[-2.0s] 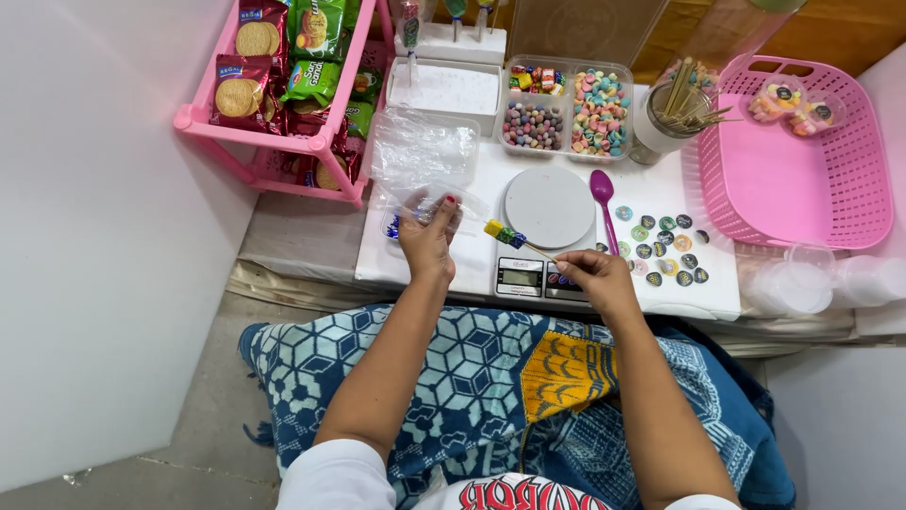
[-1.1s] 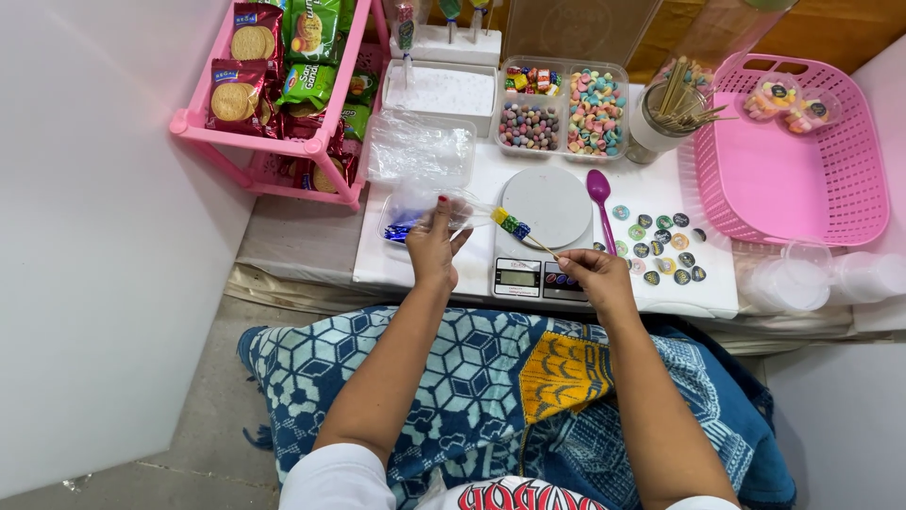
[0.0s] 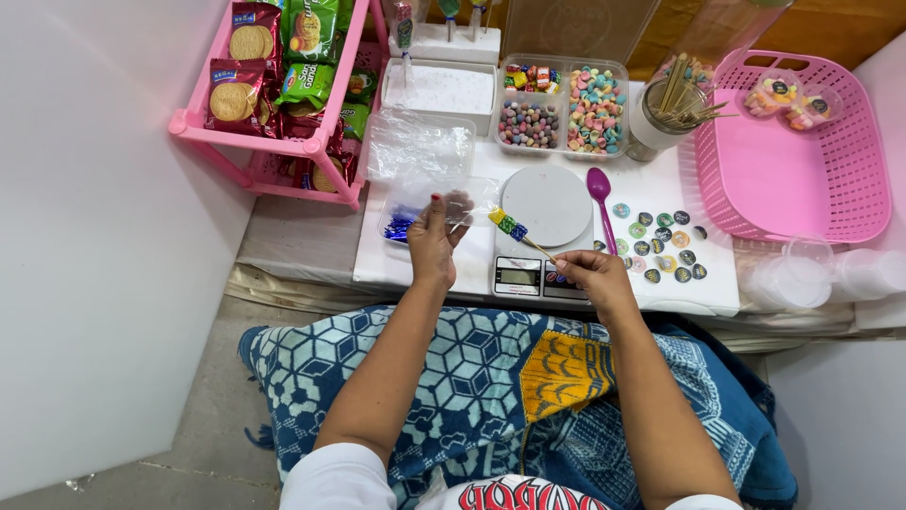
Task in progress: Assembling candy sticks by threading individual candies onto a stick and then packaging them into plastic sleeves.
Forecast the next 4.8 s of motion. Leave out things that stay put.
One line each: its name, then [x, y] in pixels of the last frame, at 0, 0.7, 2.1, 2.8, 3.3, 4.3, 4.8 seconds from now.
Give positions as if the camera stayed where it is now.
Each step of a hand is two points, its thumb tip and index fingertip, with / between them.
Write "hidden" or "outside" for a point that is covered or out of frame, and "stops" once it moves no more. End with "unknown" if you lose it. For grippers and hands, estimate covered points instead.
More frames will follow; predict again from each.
candy skewer with yellow, green and blue candies: [518, 231] [508, 233] [507, 226] [500, 221] [499, 223] [540, 250] [547, 248]
clear plastic sleeve: [450, 200] [474, 207] [495, 216] [501, 221] [503, 224] [538, 257] [546, 254]
left hand: [434, 193]/[452, 195] [509, 235]/[497, 206] [515, 236]/[507, 224] [519, 240]/[514, 233] [516, 233]/[519, 238] [532, 268]/[524, 265] [536, 262]/[540, 259]

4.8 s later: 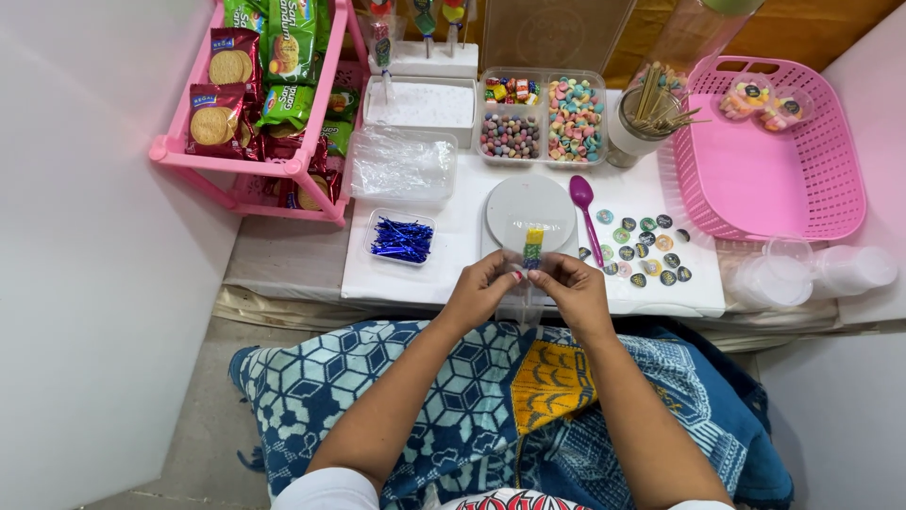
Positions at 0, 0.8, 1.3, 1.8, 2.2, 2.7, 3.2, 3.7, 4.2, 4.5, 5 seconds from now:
candy skewer with yellow, green and blue candies: [531, 261] [480, 232] [486, 236] [500, 242] [507, 248] [511, 248] [511, 248] [509, 247] [510, 253] [517, 257] [536, 241]
clear plastic sleeve: [531, 266] [484, 239] [491, 240] [506, 242] [508, 247] [513, 247] [514, 244] [512, 244] [513, 248] [517, 253] [536, 237]
left hand: [521, 274]/[524, 272] [492, 241]/[484, 249] [497, 244]/[491, 246] [510, 251]/[498, 249] [515, 258]/[506, 260] [517, 260]/[508, 266] [516, 263]/[510, 267] [513, 262]/[506, 262] [517, 265]/[505, 253] [522, 273]/[515, 268] [520, 265]/[516, 259]
right hand: [530, 274]/[536, 268] [518, 293]/[517, 288] [509, 300]/[508, 299] [519, 282]/[518, 257] [515, 283]/[515, 276] [516, 281]/[514, 282] [507, 285]/[512, 281] [524, 269]/[528, 261] [518, 275]/[518, 263] [518, 280]/[520, 272] [532, 264]/[532, 262]

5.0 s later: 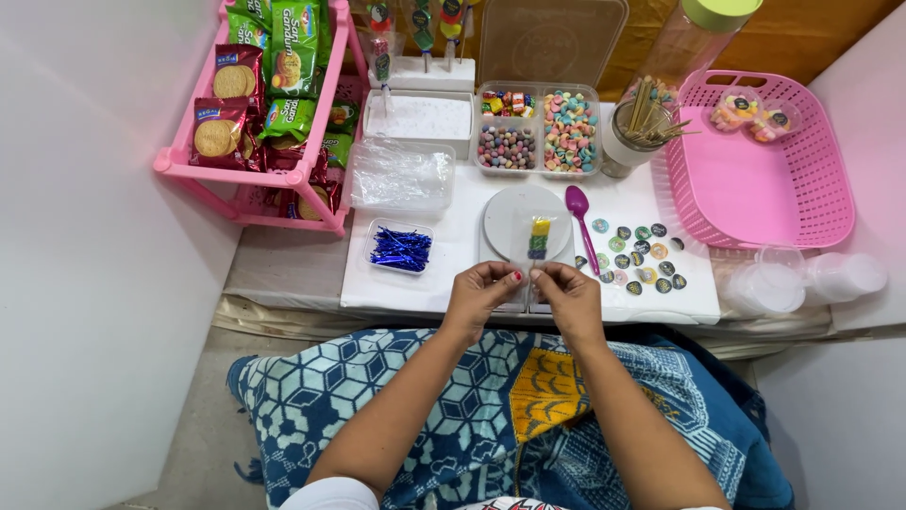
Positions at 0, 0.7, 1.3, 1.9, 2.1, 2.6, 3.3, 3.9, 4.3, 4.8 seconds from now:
candy skewer with yellow, green and blue candies: [537, 251] [529, 262] [534, 261] [540, 267] [542, 270] [533, 275] [373, 208] [337, 198] [370, 204] [474, 236]
clear plastic sleeve: [537, 246] [531, 258] [536, 257] [542, 261] [544, 265] [535, 269] [373, 200] [336, 188] [371, 194] [477, 226]
blue metallic twist tie: hidden hidden hidden hidden hidden hidden hidden hidden [403, 233] [462, 257]
left hand: [521, 274]/[517, 269] [519, 277]/[519, 272] [531, 285]/[535, 287] [532, 292]/[533, 293] [531, 291]/[533, 290] [523, 290]/[529, 291] [375, 232]/[377, 234] [337, 220]/[347, 223] [369, 230]/[361, 219] [467, 261]/[460, 257]
right hand: [532, 273]/[533, 271] [521, 276]/[524, 273] [526, 277]/[526, 275] [531, 285]/[531, 292] [531, 285]/[537, 295] [519, 291]/[527, 298] [445, 266]/[440, 254] [396, 247]/[394, 242] [412, 239]/[412, 232] [482, 266]/[484, 260]

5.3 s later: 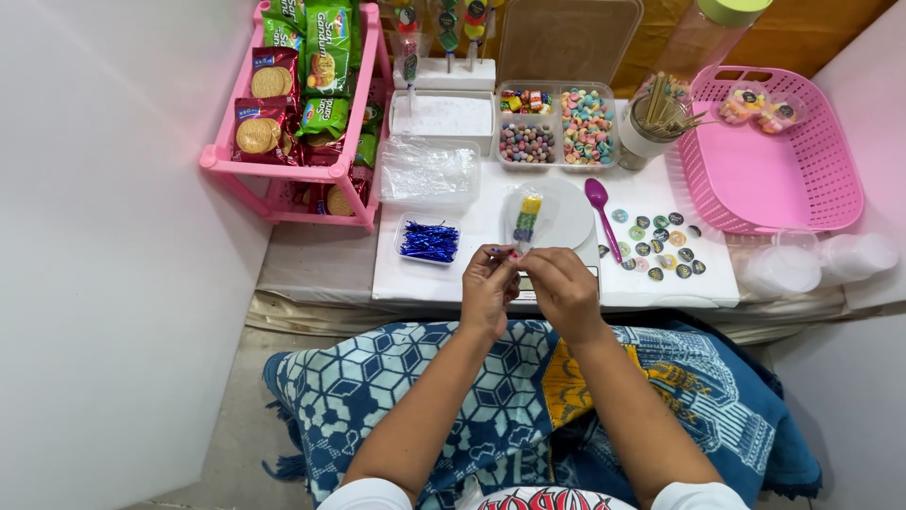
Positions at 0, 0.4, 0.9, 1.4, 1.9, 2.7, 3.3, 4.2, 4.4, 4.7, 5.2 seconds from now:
candy skewer with yellow, green and blue candies: [522, 231] [534, 231] [518, 227] [508, 228] [517, 230] [518, 241] [525, 237] [518, 232] [538, 246] [522, 232] [524, 234]
clear plastic sleeve: [525, 221] [538, 222] [522, 217] [512, 219] [523, 222] [524, 231] [530, 228] [522, 222] [545, 239] [527, 223] [530, 224]
blue metallic twist tie: [507, 252] [504, 250] [501, 246] [501, 251] [509, 255] [513, 261] [517, 258] [514, 255] [523, 261] [515, 253] [522, 257]
left hand: [516, 253]/[509, 253] [518, 254]/[524, 261] [503, 250]/[506, 252] [490, 246]/[495, 249] [499, 246]/[503, 252] [507, 254]/[496, 265] [513, 252]/[508, 255] [508, 250]/[505, 253] [524, 256]/[518, 253] [510, 248]/[508, 249] [514, 250]/[513, 255]
right hand: [525, 257]/[516, 258] [515, 249]/[510, 255] [502, 251]/[498, 245] [509, 259]/[508, 255] [518, 259]/[514, 262] [520, 247]/[523, 257] [518, 254]/[526, 247] [520, 253]/[519, 256] [526, 258]/[522, 268] [530, 250]/[532, 245] [528, 254]/[527, 254]

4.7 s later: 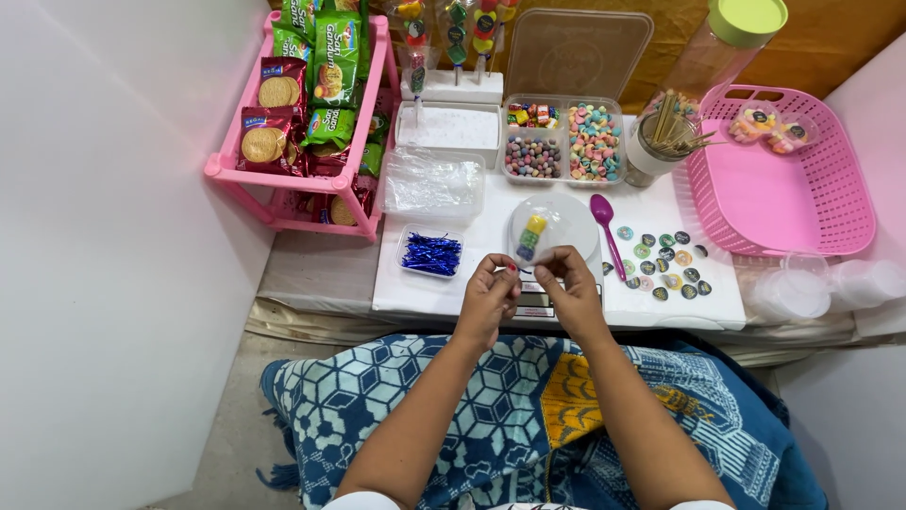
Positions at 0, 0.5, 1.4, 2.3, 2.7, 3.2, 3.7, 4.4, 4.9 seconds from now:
candy skewer with yellow, green and blue candies: [527, 248] [529, 251] [528, 250] [522, 286] [524, 296] [530, 294] [544, 298] [556, 270] [538, 261]
clear plastic sleeve: [532, 239] [535, 241] [534, 241] [523, 283] [524, 291] [530, 289] [542, 296] [558, 266] [539, 255]
blue metallic twist tie: [520, 269] [526, 273] [525, 274] [522, 310] [525, 317] [524, 315] [534, 304] [547, 290] [535, 277]
left hand: [514, 264]/[512, 265] [518, 266]/[517, 271] [518, 267]/[516, 270] [513, 264]/[512, 247] [519, 272]/[510, 257] [534, 280]/[518, 255] [555, 307]/[536, 271] [550, 307]/[552, 317] [547, 285]/[541, 309]
right hand: [534, 267]/[537, 261] [532, 271]/[532, 270] [529, 274]/[530, 270] [519, 290]/[521, 287] [534, 270]/[525, 257] [545, 262]/[544, 258] [541, 269]/[546, 255] [597, 243]/[593, 235] [687, 265]/[688, 258]

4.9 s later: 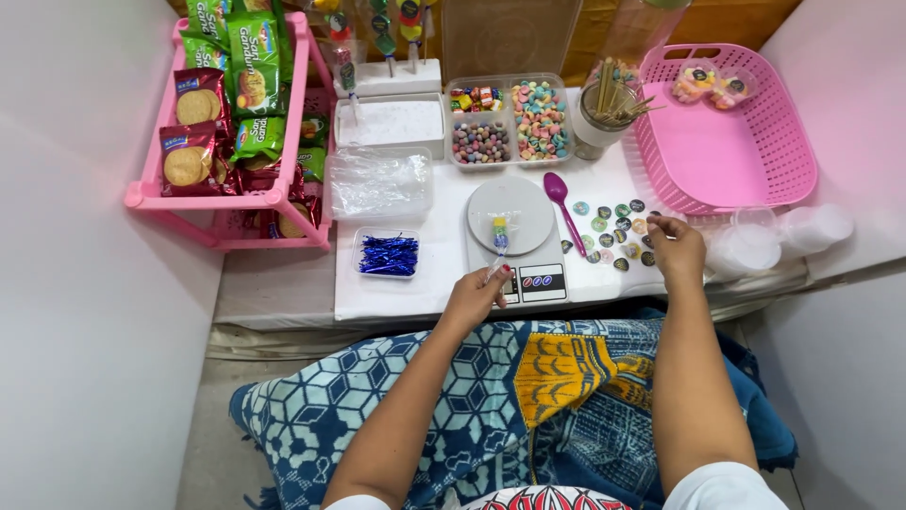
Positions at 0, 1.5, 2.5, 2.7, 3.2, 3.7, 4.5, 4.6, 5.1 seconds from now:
round dark label sticker: [619, 237] [625, 216] [503, 222] [502, 226] [500, 226] [500, 230] [500, 231] [500, 231] hidden
left hand: [510, 266]/[509, 290] [473, 276]/[458, 252] [487, 270]/[476, 235] [490, 269]/[484, 235] [494, 264]/[488, 232] [498, 259]/[492, 233] [502, 261]/[494, 236] stops
right hand: [651, 227]/[650, 220] [628, 227]/[630, 221] [511, 220]/[509, 217] [511, 225]/[510, 221] [508, 222]/[508, 219] [502, 239]/[503, 227] [529, 237]/[511, 230] [530, 235]/[506, 223] [516, 255]/[497, 226]

